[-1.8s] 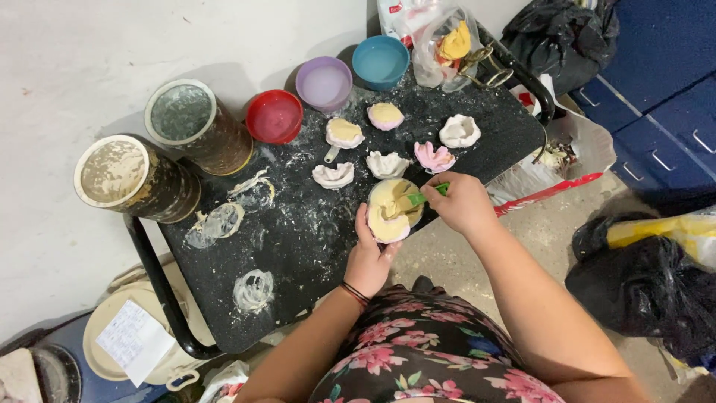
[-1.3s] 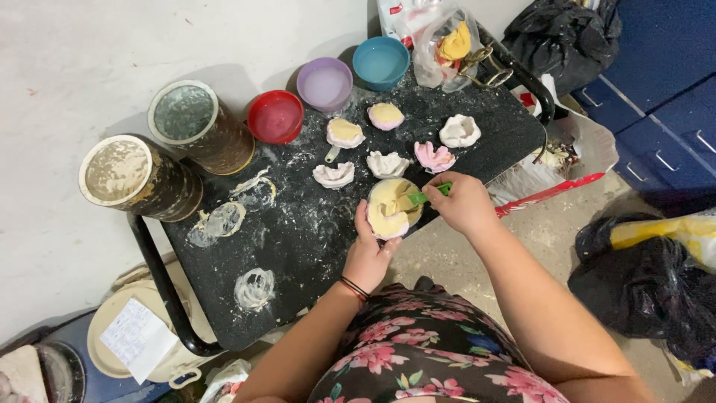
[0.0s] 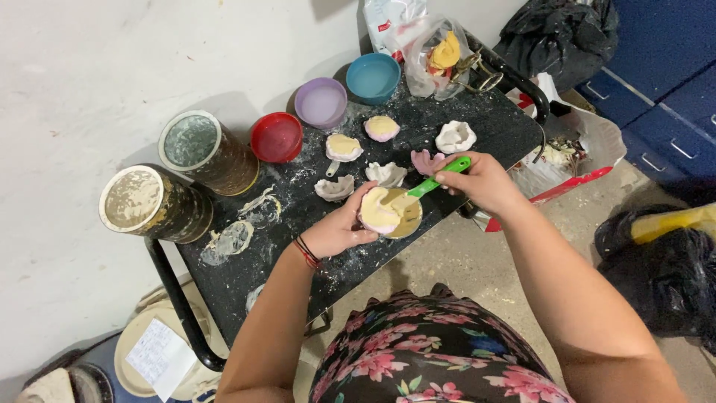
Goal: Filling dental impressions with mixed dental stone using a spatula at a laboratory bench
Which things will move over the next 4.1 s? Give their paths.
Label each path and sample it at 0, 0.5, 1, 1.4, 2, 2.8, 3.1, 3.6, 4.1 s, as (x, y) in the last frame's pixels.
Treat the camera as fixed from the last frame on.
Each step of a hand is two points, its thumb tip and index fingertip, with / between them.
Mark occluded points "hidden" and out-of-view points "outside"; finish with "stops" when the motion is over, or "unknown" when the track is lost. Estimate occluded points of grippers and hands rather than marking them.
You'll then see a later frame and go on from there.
green spatula: (427, 185) (430, 183) (418, 209) (423, 221) (432, 207) (438, 217) (446, 197) (424, 210) (422, 210)
pink U-shaped dental impression with yellow stone: (378, 213) (380, 222) (359, 219) (365, 220) (372, 217) (383, 219) (369, 215) (387, 141) (421, 113)
left hand: (377, 236)/(377, 179) (377, 248)/(386, 193) (371, 241)/(343, 196) (376, 239)/(348, 203) (380, 238)/(349, 192) (391, 243)/(363, 194) (378, 238)/(347, 195) (398, 163)/(372, 120) (432, 125)/(409, 92)
right hand: (436, 180)/(436, 171) (436, 185)/(433, 170) (421, 217)/(416, 206) (435, 222)/(432, 216) (452, 211)/(453, 198) (453, 227)/(455, 213) (463, 196)/(461, 186) (435, 211)/(446, 189) (507, 195)/(496, 174)

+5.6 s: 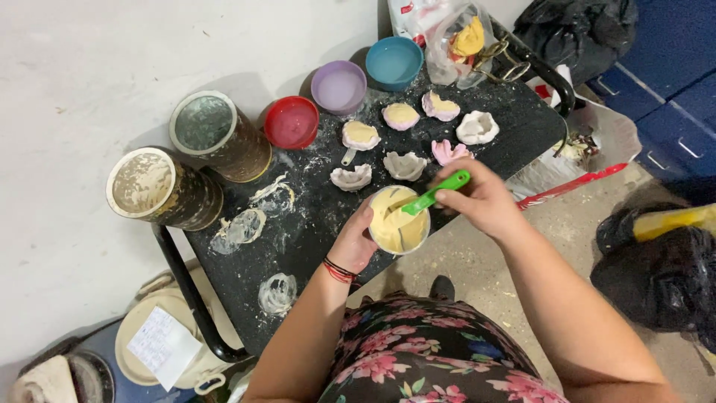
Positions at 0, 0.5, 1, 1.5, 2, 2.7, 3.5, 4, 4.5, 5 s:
green spatula: (427, 198) (411, 213) (436, 220) (494, 175) (536, 163) (502, 140) (454, 162) (464, 92) (473, 93) (472, 92)
translucent mixing bowl: (398, 219) (424, 231) (414, 189) (467, 180) (485, 169) (472, 165) (401, 160) (426, 173) (438, 171) (440, 172)
left hand: (372, 206)/(389, 191) (410, 192)/(431, 186) (388, 174)/(394, 156) (441, 157)/(456, 147) (463, 146)/(473, 138) (461, 152)/(456, 135) (368, 153)/(378, 139) (395, 163)/(401, 151) (407, 162)/(406, 151) (408, 163)/(409, 151)
right hand: (439, 196)/(440, 172) (438, 204)/(422, 200) (445, 237)/(447, 228) (513, 182)/(511, 168) (566, 163)/(557, 152) (533, 139)/(525, 135) (471, 162)/(462, 175) (478, 94)/(477, 90) stops

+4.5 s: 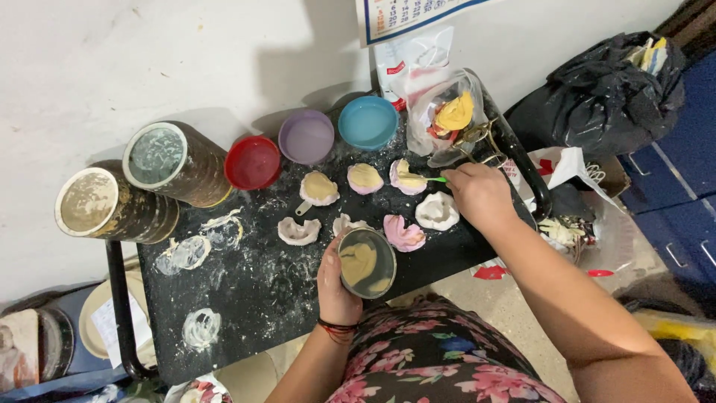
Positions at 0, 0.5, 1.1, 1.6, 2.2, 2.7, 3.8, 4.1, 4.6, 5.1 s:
green spatula: (436, 179) (438, 176) (459, 186) (456, 189) (443, 181) (434, 176) (436, 178) (384, 240) (384, 265) (418, 204)
translucent mixing bowl: (365, 263) (366, 265) (364, 262) (361, 263) (356, 264) (355, 266) (355, 265) (360, 253) (358, 239) (347, 245)
left hand: (327, 253)/(344, 230) (327, 254)/(346, 231) (327, 253)/(345, 230) (322, 253)/(343, 229) (317, 255)/(338, 232) (318, 257)/(338, 234) (320, 253)/(341, 233) (327, 244)/(346, 218) (333, 229)/(341, 209) (309, 240)/(327, 220)
right hand: (448, 181)/(446, 174) (449, 182)/(448, 173) (469, 194)/(469, 184) (466, 194)/(466, 188) (453, 190)/(456, 188) (440, 182)/(443, 180) (442, 190)/(443, 179) (406, 241)/(398, 232) (394, 276)/(398, 267) (435, 218)/(431, 230)

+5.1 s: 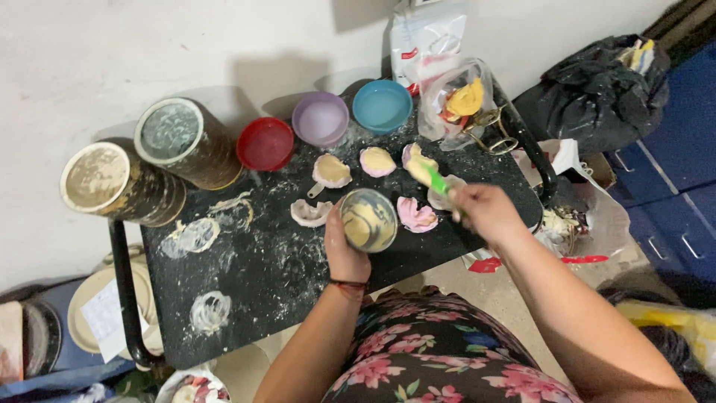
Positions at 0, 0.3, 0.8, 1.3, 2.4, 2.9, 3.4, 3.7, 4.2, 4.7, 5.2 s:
green spatula: (437, 181) (438, 160) (435, 156) (439, 153) (427, 199) (435, 205) (402, 247) (429, 187) (438, 157) (452, 155) (438, 154)
translucent mixing bowl: (367, 221) (365, 231) (360, 232) (357, 234) (366, 212) (385, 213) (370, 212) (360, 215) (358, 231) (359, 232) (363, 234)
left hand: (331, 214)/(346, 197) (328, 222)/(346, 207) (321, 220)/(340, 203) (320, 221)/(340, 205) (328, 195)/(347, 182) (370, 201)/(372, 186) (342, 213)/(344, 186) (327, 214)/(339, 195) (320, 227)/(332, 206) (321, 225)/(334, 205) (327, 226)/(341, 206)
right hand: (454, 195)/(449, 207) (442, 170)/(444, 164) (440, 165)/(444, 160) (448, 163)/(450, 160) (434, 210)/(422, 193) (463, 210)/(454, 204) (419, 250)/(409, 245) (447, 195)/(439, 208) (452, 172)/(453, 170) (463, 162)/(465, 164) (456, 154)/(463, 163)

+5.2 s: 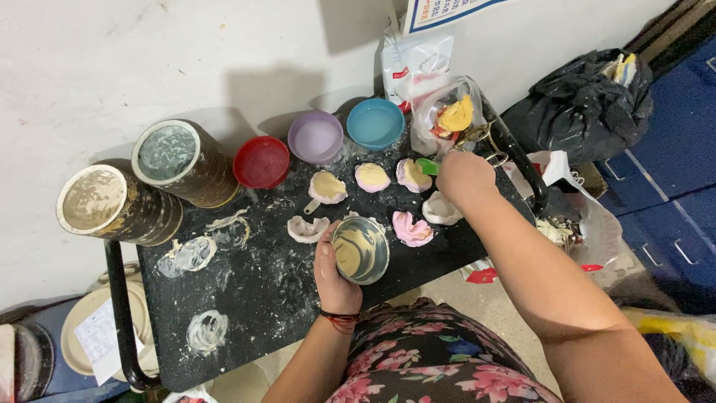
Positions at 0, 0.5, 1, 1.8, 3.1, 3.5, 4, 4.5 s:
green spatula: (431, 168) (433, 165) (435, 163) (432, 162) (385, 260) (344, 274) (353, 292) (387, 274)
translucent mixing bowl: (359, 250) (357, 249) (360, 251) (358, 252) (331, 262) (297, 287) (292, 299) (331, 290)
left hand: (323, 243)/(336, 222) (320, 242)/(335, 222) (323, 243)/(337, 221) (323, 243)/(338, 221) (299, 244)/(322, 231) (281, 263)/(295, 243) (275, 288)/(294, 265) (315, 305)/(309, 280)
right hand: (449, 168)/(456, 177) (449, 167)/(451, 170) (448, 168)/(451, 171) (441, 167)/(445, 165) (406, 263)/(393, 259) (356, 275)/(356, 280) (358, 296)/(355, 313) (395, 275)/(386, 288)

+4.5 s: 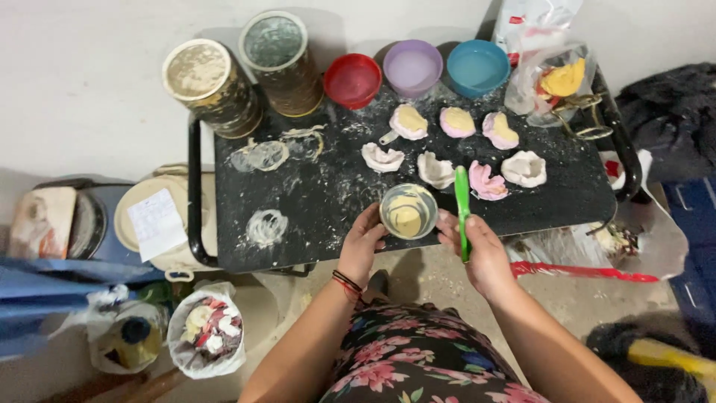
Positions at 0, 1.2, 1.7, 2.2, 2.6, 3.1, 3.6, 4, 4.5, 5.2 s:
green spatula: (463, 213) (519, 219) (406, 219) (356, 219) (359, 224) (398, 217) (422, 220) (359, 216) (357, 234) (397, 221)
brown canister of beige powder: (211, 88) (215, 101) (309, 205) (330, 214) (333, 215) (333, 211) (328, 206) (331, 214) (333, 216) (331, 211)
left hand: (381, 227)/(376, 205) (209, 137)/(182, 121) (298, 246)/(285, 219) (345, 261)/(341, 230) (354, 264)/(348, 235) (352, 261)/(342, 230) (344, 254)/(332, 227) (353, 263)/(343, 236) (355, 265)/(348, 242) (354, 259)/(342, 233)
right hand: (471, 216)/(458, 227) (509, 247)/(522, 230) (427, 234)/(433, 220) (355, 222)/(356, 219) (373, 218)/(370, 212) (422, 214)/(417, 210) (438, 245)/(436, 236) (372, 229)/(360, 219) (357, 233)/(353, 234) (416, 221)/(411, 213)

